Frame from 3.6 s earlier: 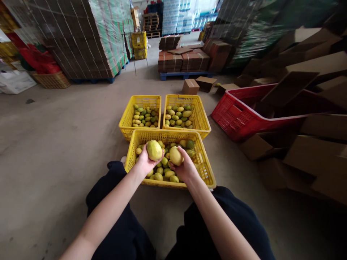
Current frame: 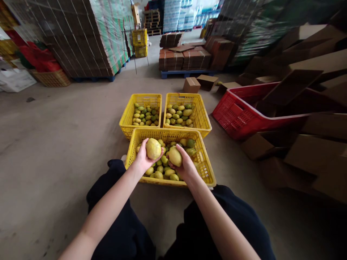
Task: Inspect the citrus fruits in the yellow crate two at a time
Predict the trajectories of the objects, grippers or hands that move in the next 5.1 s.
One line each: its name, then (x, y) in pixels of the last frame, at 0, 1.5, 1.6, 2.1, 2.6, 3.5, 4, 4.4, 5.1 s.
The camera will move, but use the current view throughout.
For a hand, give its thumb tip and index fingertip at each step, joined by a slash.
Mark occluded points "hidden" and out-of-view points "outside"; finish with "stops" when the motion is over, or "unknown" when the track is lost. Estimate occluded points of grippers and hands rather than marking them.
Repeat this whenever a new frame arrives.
yellow lemon: (153, 149) (154, 149) (154, 149) (152, 149) (152, 149) (162, 146) (149, 142) (154, 147) (154, 147)
large yellow-green lemon: (175, 157) (173, 157) (173, 157) (174, 157) (174, 157) (159, 157) (170, 150) stops
left hand: (149, 138)/(156, 140) (150, 138)/(155, 141) (150, 138)/(154, 141) (147, 138)/(152, 140) (149, 138)/(153, 141) (157, 142)/(161, 146) (142, 130)/(153, 135) (148, 134)/(160, 143) (149, 134)/(160, 142)
right hand: (175, 144)/(172, 151) (172, 146)/(171, 150) (172, 146)/(170, 150) (172, 146)/(170, 151) (172, 146)/(172, 151) (150, 166)/(157, 147) (163, 154)/(171, 140) stops

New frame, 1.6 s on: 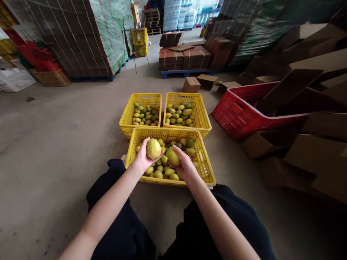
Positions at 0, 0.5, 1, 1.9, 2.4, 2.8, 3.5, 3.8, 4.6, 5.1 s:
yellow lemon: (153, 149) (151, 148) (152, 148) (162, 146) (149, 142) (154, 147) (154, 147) (155, 146) (156, 148) (156, 153)
large yellow-green lemon: (173, 157) (174, 157) (174, 156) (158, 157) (170, 150) (169, 152) (169, 151) (169, 151) (175, 154) (178, 158)
left hand: (150, 138)/(154, 141) (147, 137)/(152, 140) (148, 138)/(152, 141) (157, 141)/(161, 145) (142, 129)/(153, 135) (148, 134)/(160, 142) (149, 133)/(160, 142) (151, 133)/(159, 140) (156, 137)/(163, 140) (156, 139)/(159, 141)
right hand: (172, 146)/(170, 150) (172, 146)/(170, 151) (172, 145)/(172, 151) (150, 166)/(157, 146) (163, 154)/(171, 140) (164, 154)/(170, 140) (164, 155)/(170, 141) (161, 156)/(170, 141) (178, 142)/(170, 146) (184, 146)/(176, 143)

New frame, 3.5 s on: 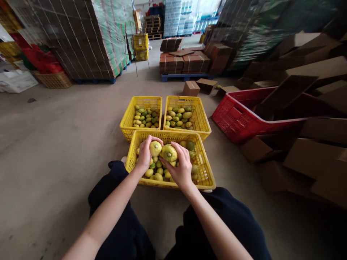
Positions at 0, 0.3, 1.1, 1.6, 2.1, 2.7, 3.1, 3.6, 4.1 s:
yellow lemon: (155, 149) (156, 148) (157, 150) (157, 155) (157, 155) (158, 155) (157, 151) (157, 148) (160, 163)
large yellow-green lemon: (169, 153) (169, 153) (175, 156) (179, 161) (179, 161) (180, 161) (178, 156) (177, 154) (185, 155)
left hand: (150, 135)/(161, 144) (152, 135)/(160, 142) (156, 139)/(164, 143) (157, 141)/(160, 143) (158, 142)/(161, 146) (158, 142)/(161, 145) (154, 139)/(159, 136) (153, 141)/(158, 137) (162, 155)/(169, 158)
right hand: (164, 157)/(171, 143) (162, 158)/(171, 144) (178, 145)/(170, 148) (184, 148)/(177, 145) (184, 149)/(177, 147) (185, 149)/(177, 147) (184, 145)/(176, 141) (181, 145)/(175, 142) (190, 145)/(185, 141)

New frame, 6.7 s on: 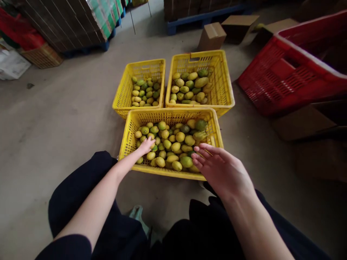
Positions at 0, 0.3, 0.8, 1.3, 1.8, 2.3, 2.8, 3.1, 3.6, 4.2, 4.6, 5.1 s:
large round yellow lemon: hidden (167, 140) (209, 167) (226, 167) (199, 151) (184, 133) (177, 132) (175, 134) (174, 136) (171, 142) (177, 134) (182, 134)
oval yellow lemon: hidden hidden hidden hidden (154, 134) (145, 138) (143, 127) (144, 131) (144, 130) (146, 135) (149, 132) (151, 127)
left hand: (153, 149)/(157, 142) (169, 151)/(174, 133) (166, 157)/(164, 155) (181, 150)/(181, 149) (153, 123)/(160, 138) (142, 130)/(155, 129) (152, 134)/(147, 116) (160, 149)/(151, 119) (157, 145)/(150, 117) (142, 116)/(156, 130) (154, 136)/(154, 119) (159, 139)/(143, 116)
right hand: (206, 147)/(204, 144) (195, 142)/(192, 143) (212, 145)/(204, 145) (230, 147)/(219, 145) (206, 142)/(200, 140) (192, 127)/(191, 125) (183, 131)/(177, 120) (160, 147)/(180, 115) (162, 145)/(178, 115) (174, 130)/(175, 129) (166, 139)/(187, 124) (168, 144)/(190, 122)

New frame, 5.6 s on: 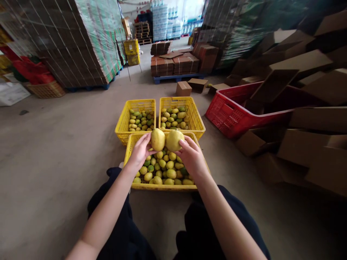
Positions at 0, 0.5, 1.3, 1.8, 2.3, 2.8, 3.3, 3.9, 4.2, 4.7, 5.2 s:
large round yellow lemon: (175, 141) (177, 146) (179, 151) (174, 151) (172, 152) (172, 152) (171, 151) (171, 152) (172, 154) stops
oval yellow lemon: (158, 139) (151, 143) (152, 146) (152, 146) (152, 148) (152, 149) (152, 149) (151, 148) (153, 148) (153, 147) (151, 148)
left hand: (152, 133)/(154, 134) (151, 132)/(155, 136) (147, 135)/(156, 137) (148, 135)/(157, 137) (148, 136)/(155, 139) (148, 137)/(155, 140) (148, 137)/(153, 140) (148, 136)/(151, 139) (149, 137)/(154, 139) (149, 140)/(157, 139) (147, 141)/(153, 141)
right hand: (180, 140)/(177, 137) (178, 137)/(174, 141) (183, 137)/(176, 144) (176, 140)/(174, 143) (171, 142)/(171, 143) (173, 140)/(170, 143) (169, 143)/(169, 143) (172, 140)/(169, 143) (176, 140)/(169, 145) (175, 141)/(170, 146) (176, 144)/(169, 148)

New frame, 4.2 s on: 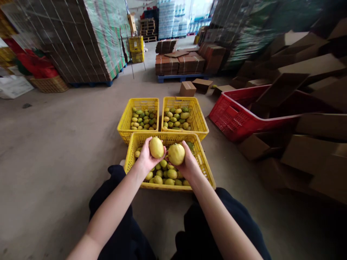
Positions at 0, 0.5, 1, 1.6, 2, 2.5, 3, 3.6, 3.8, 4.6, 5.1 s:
large round yellow lemon: (176, 155) (176, 155) (177, 156) (179, 155) (178, 153) (176, 153) (175, 153) (182, 144) (183, 145) (182, 152) (182, 152)
oval yellow lemon: (157, 147) (157, 147) (155, 148) (157, 150) (158, 151) (156, 151) (152, 148) (149, 132) (152, 137) (164, 151) (164, 148)
left hand: (153, 137)/(158, 139) (153, 139)/(161, 139) (150, 140)/(157, 141) (155, 145)/(161, 141) (154, 142)/(160, 142) (151, 142)/(154, 142) (144, 141)/(150, 140) (157, 136)/(147, 126) (160, 142)/(149, 129) (164, 154)/(157, 147) (162, 149)/(169, 143)
right hand: (181, 140)/(174, 145) (180, 142)/(174, 147) (180, 145)/(173, 148) (182, 147)/(177, 147) (180, 143)/(177, 146) (177, 143)/(174, 146) (175, 146)/(175, 146) (176, 145)/(184, 137) (174, 149)/(187, 137) (173, 157)/(186, 153) (171, 156)/(188, 152)

